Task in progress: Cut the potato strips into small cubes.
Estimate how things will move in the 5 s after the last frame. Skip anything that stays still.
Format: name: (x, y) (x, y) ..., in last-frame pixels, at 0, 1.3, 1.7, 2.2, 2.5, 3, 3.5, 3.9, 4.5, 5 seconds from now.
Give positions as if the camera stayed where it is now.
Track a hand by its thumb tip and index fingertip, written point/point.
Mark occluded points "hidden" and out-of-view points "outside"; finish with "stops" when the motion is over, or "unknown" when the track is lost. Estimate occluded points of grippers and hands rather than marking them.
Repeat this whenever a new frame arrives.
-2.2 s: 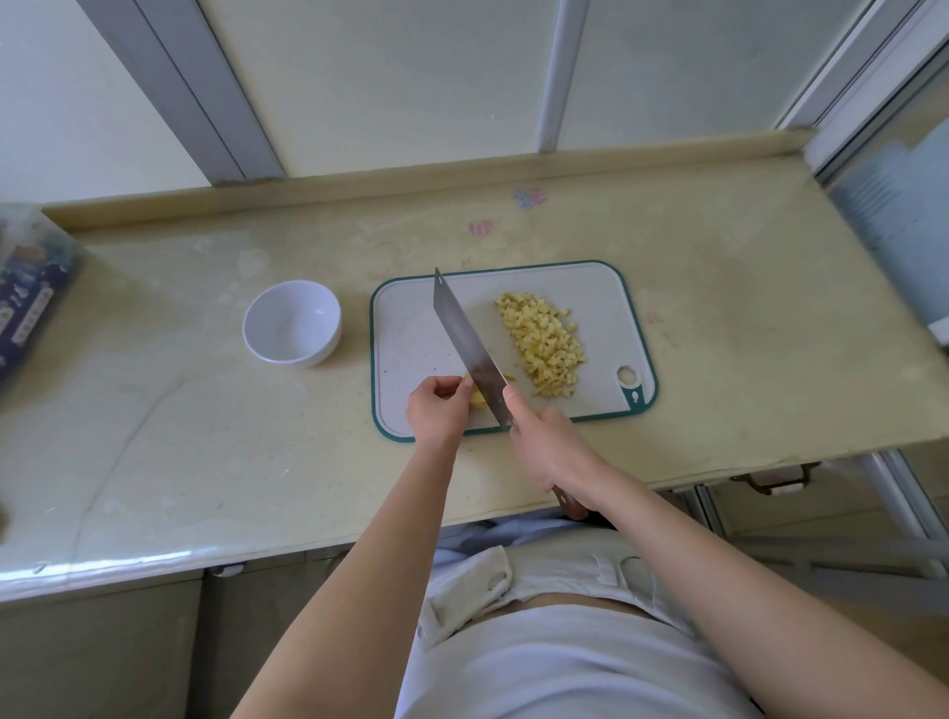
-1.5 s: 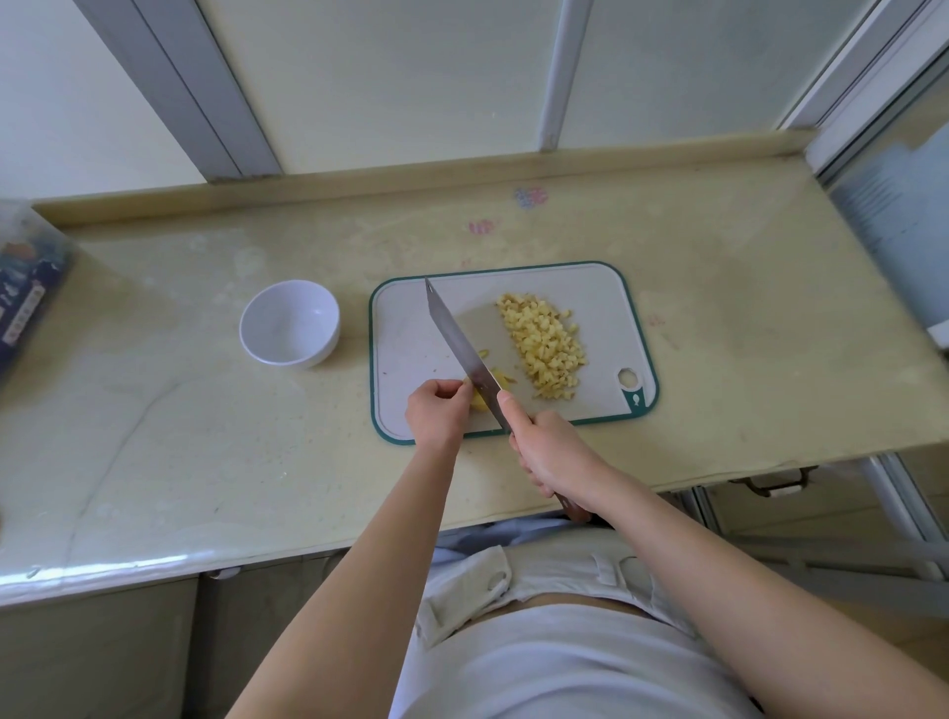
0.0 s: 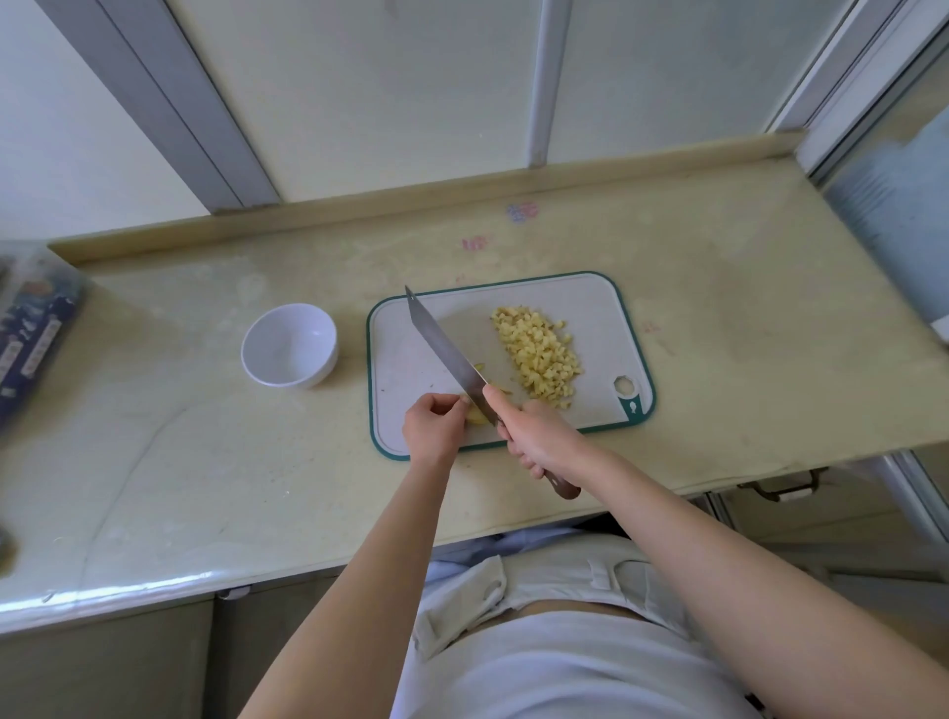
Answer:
right hand: (484, 385)/(510, 430) (495, 391)/(521, 440) (484, 387)/(509, 437) (481, 393)/(506, 444) (479, 391)/(505, 441) (487, 393)/(519, 439) (490, 403)/(521, 451) (482, 397)/(510, 445) (475, 390)/(500, 435) (476, 389)/(500, 438)

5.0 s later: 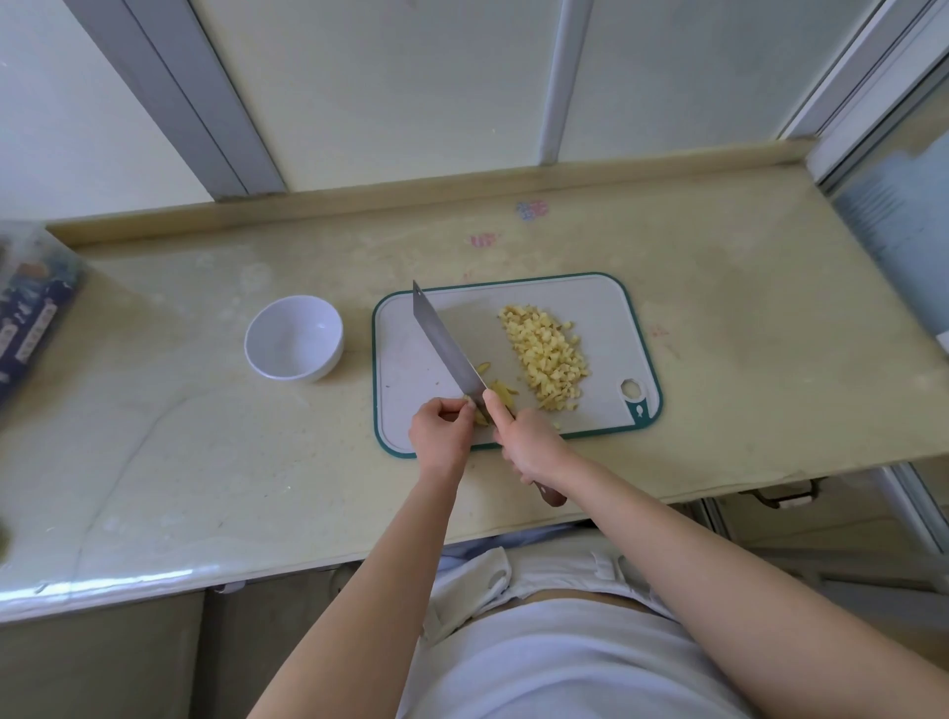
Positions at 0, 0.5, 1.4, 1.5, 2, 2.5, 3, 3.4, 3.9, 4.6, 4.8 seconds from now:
cleaver with wooden handle: (466, 377) (469, 377) (474, 384) (475, 386) (472, 387) (470, 384) (467, 381) (461, 379) (472, 377) (492, 378) (478, 379)
bunch of potato strips: (483, 411) (483, 411) (483, 411) (483, 411) (483, 411) (483, 411) (483, 411) (483, 411) (483, 411) (483, 411) (492, 388)
left hand: (467, 401)/(467, 408) (464, 409)/(460, 408) (462, 409)/(461, 408) (462, 408)/(461, 408) (462, 409)/(463, 411) (463, 408)/(464, 411) (461, 407)/(465, 411) (463, 408)/(468, 414) (467, 404)/(463, 411) (461, 338)/(451, 335) (502, 368)/(462, 356)
right hand: (483, 389)/(507, 438) (484, 387)/(507, 437) (497, 400)/(526, 449) (498, 403)/(527, 451) (495, 402)/(525, 450) (489, 395)/(518, 446) (485, 390)/(510, 447) (482, 397)/(505, 450) (494, 393)/(520, 442) (509, 412)/(557, 438) (501, 421)/(539, 430)

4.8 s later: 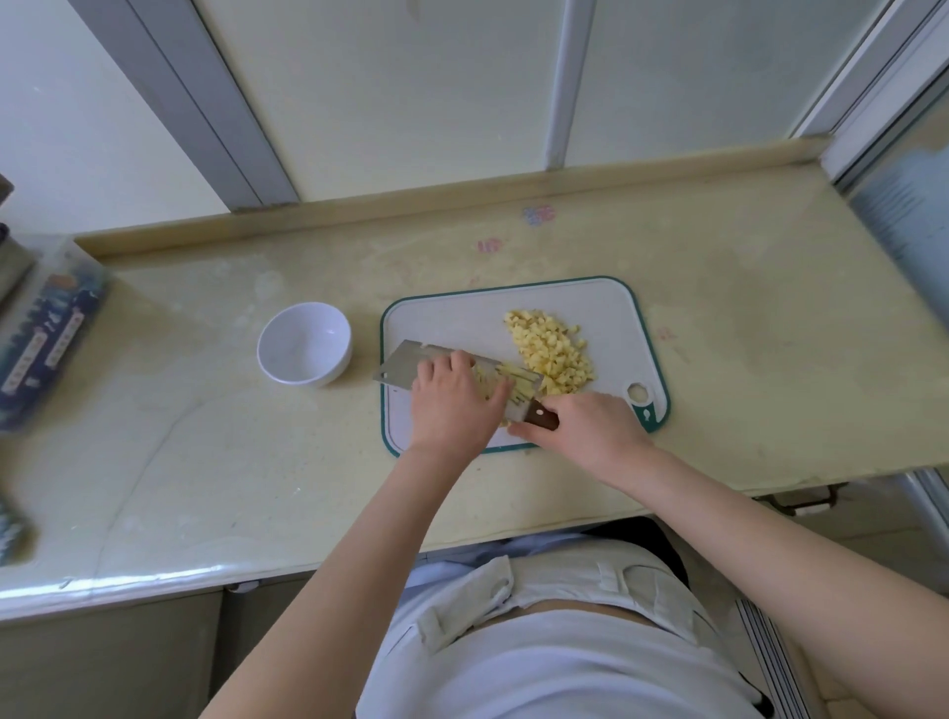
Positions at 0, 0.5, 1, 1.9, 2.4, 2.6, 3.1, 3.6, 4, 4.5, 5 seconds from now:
cleaver with wooden handle: (482, 383) (477, 389) (484, 409) (508, 424) (512, 437) (511, 441) (515, 439) (510, 464) (505, 466) (509, 433) (531, 372)
left hand: (506, 372)/(467, 360) (527, 386)/(525, 347) (535, 400)/(540, 386) (512, 408)/(492, 376) (473, 401)/(476, 397) (501, 402)/(496, 390) (485, 423)/(468, 405) (444, 410)/(459, 407) (528, 417)/(536, 400) (426, 332)/(430, 330) (433, 385)/(431, 382)
right hand: (505, 424)/(543, 433) (514, 419)/(549, 419) (514, 439)/(541, 421) (538, 453)/(580, 443) (545, 468)/(592, 459) (543, 473)/(589, 465) (550, 475)/(594, 464) (553, 492)/(586, 471) (557, 509)/(602, 487) (543, 467)/(587, 461) (545, 407)/(581, 442)

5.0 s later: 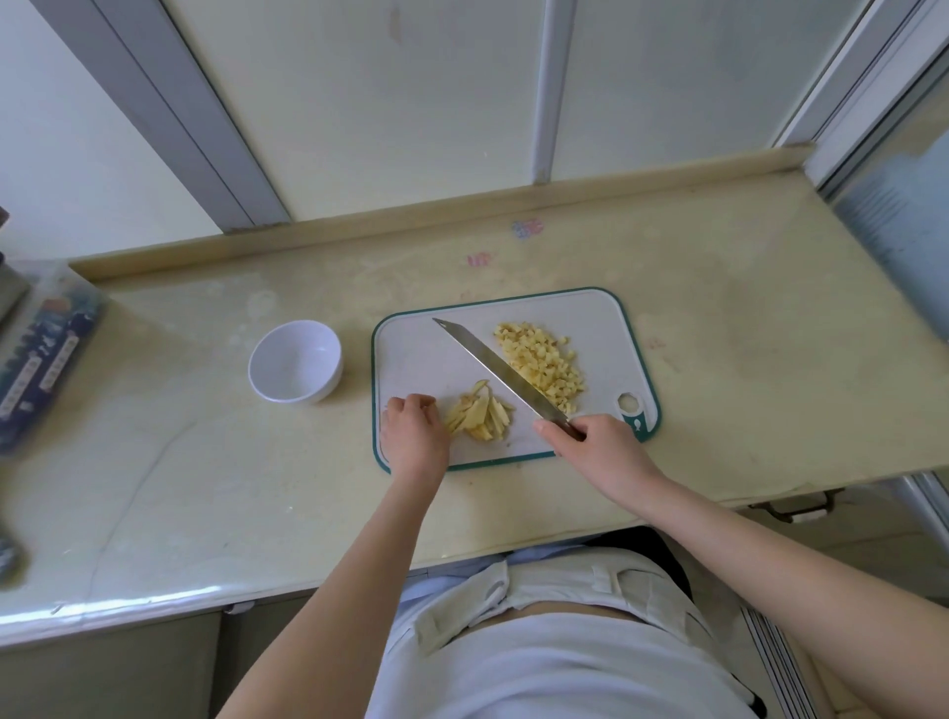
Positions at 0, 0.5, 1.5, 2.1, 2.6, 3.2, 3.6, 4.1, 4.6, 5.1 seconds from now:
cleaver with wooden handle: (519, 385) (515, 382) (523, 375) (510, 386) (491, 392) (489, 389) (487, 389) (478, 395) (480, 395) (489, 383)
bunch of potato strips: (479, 414) (479, 407) (456, 415) (469, 407) (468, 409) (471, 408) (466, 419) (464, 420) (461, 423) (467, 417)
left hand: (423, 400)/(422, 397) (494, 425)/(458, 391) (494, 397)/(479, 383) (486, 408)/(474, 387) (479, 412)/(479, 403) (487, 407)/(480, 398) (477, 421)/(454, 383) (472, 430)/(451, 391) (459, 434)/(436, 383) (461, 425)/(440, 385)
right hand: (533, 420)/(570, 454) (530, 417)/(567, 457) (542, 411)/(566, 457) (524, 405)/(546, 454) (506, 402)/(536, 449) (504, 405)/(536, 451) (504, 402)/(532, 448) (497, 406)/(536, 446) (495, 414)/(538, 451) (508, 391)/(535, 441)

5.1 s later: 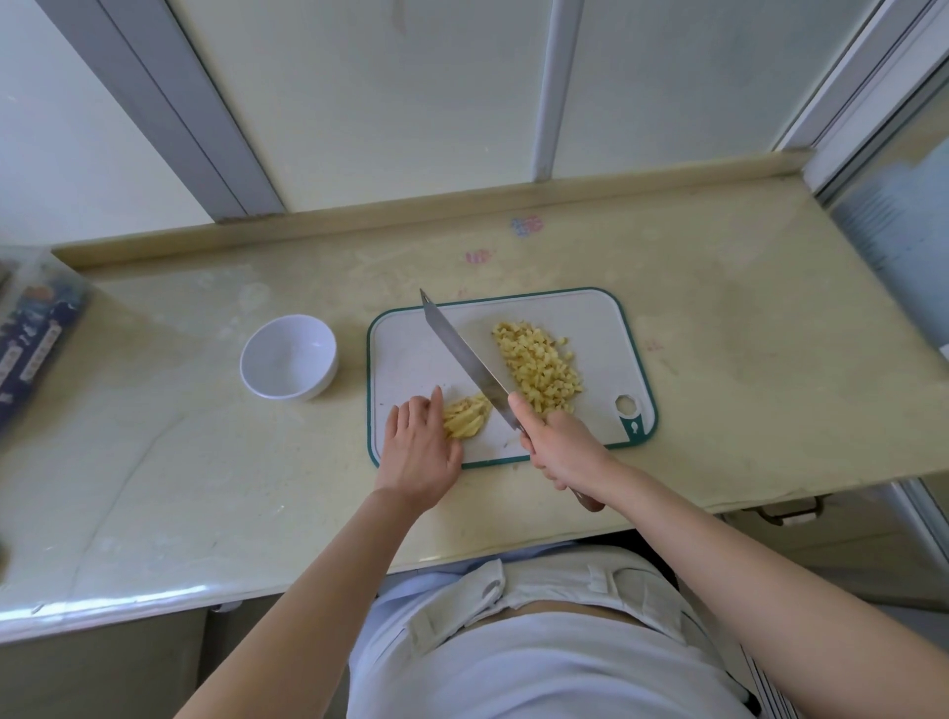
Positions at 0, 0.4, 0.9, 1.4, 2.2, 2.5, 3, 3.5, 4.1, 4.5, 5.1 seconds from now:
cleaver with wooden handle: (488, 384) (479, 397) (469, 393) (479, 393) (477, 403) (472, 404) (467, 402) (477, 398) (473, 407) (464, 401) (483, 390)
left hand: (458, 425)/(437, 383) (466, 422)/(453, 394) (461, 440)/(451, 419) (471, 418)/(453, 381) (465, 431)/(441, 400) (464, 436)/(437, 409) (466, 437)/(438, 415) (460, 429)/(434, 389) stops
right hand: (508, 392)/(534, 443) (499, 405)/(534, 452) (490, 412)/(528, 458) (497, 401)/(525, 447) (495, 413)/(526, 461) (493, 422)/(519, 460) (488, 422)/(528, 466) (499, 409)/(529, 459) (495, 419)/(528, 467) (483, 414)/(521, 460) (501, 399)/(522, 450)

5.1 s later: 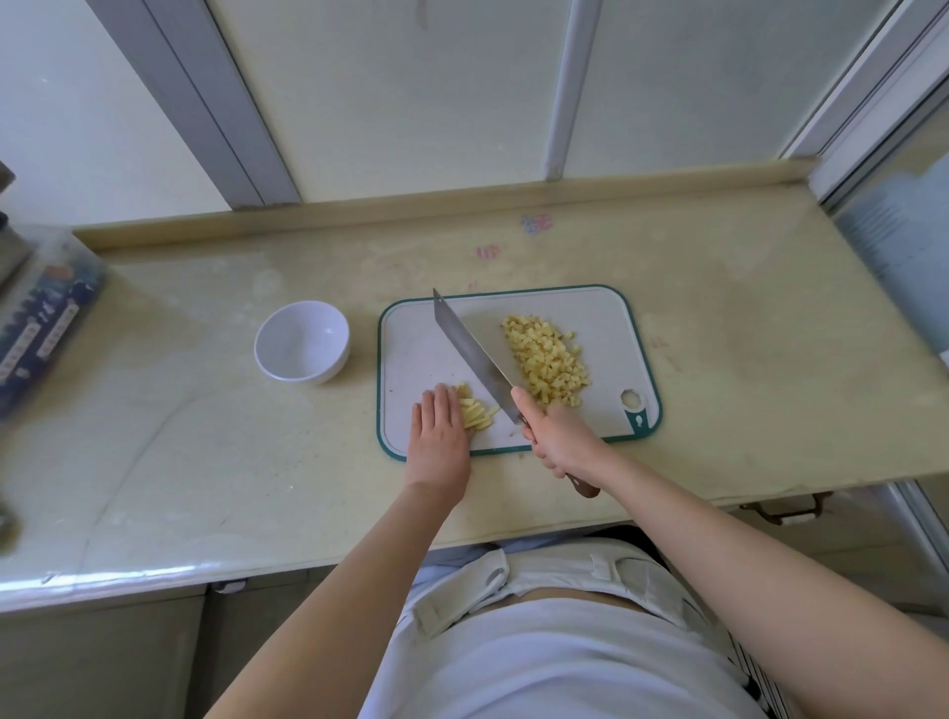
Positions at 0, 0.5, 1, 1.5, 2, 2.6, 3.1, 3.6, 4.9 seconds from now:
cleaver with wooden handle: (492, 378) (492, 376) (476, 380) (482, 367) (478, 388) (473, 387) (486, 385) (482, 376) (469, 385)
right hand: (510, 387)/(529, 438) (509, 382)/(531, 433) (493, 391)/(523, 437) (500, 378)/(526, 428) (497, 402)/(527, 450) (490, 401)/(523, 452) (503, 392)/(525, 439) (502, 382)/(523, 433) (486, 394)/(515, 440)

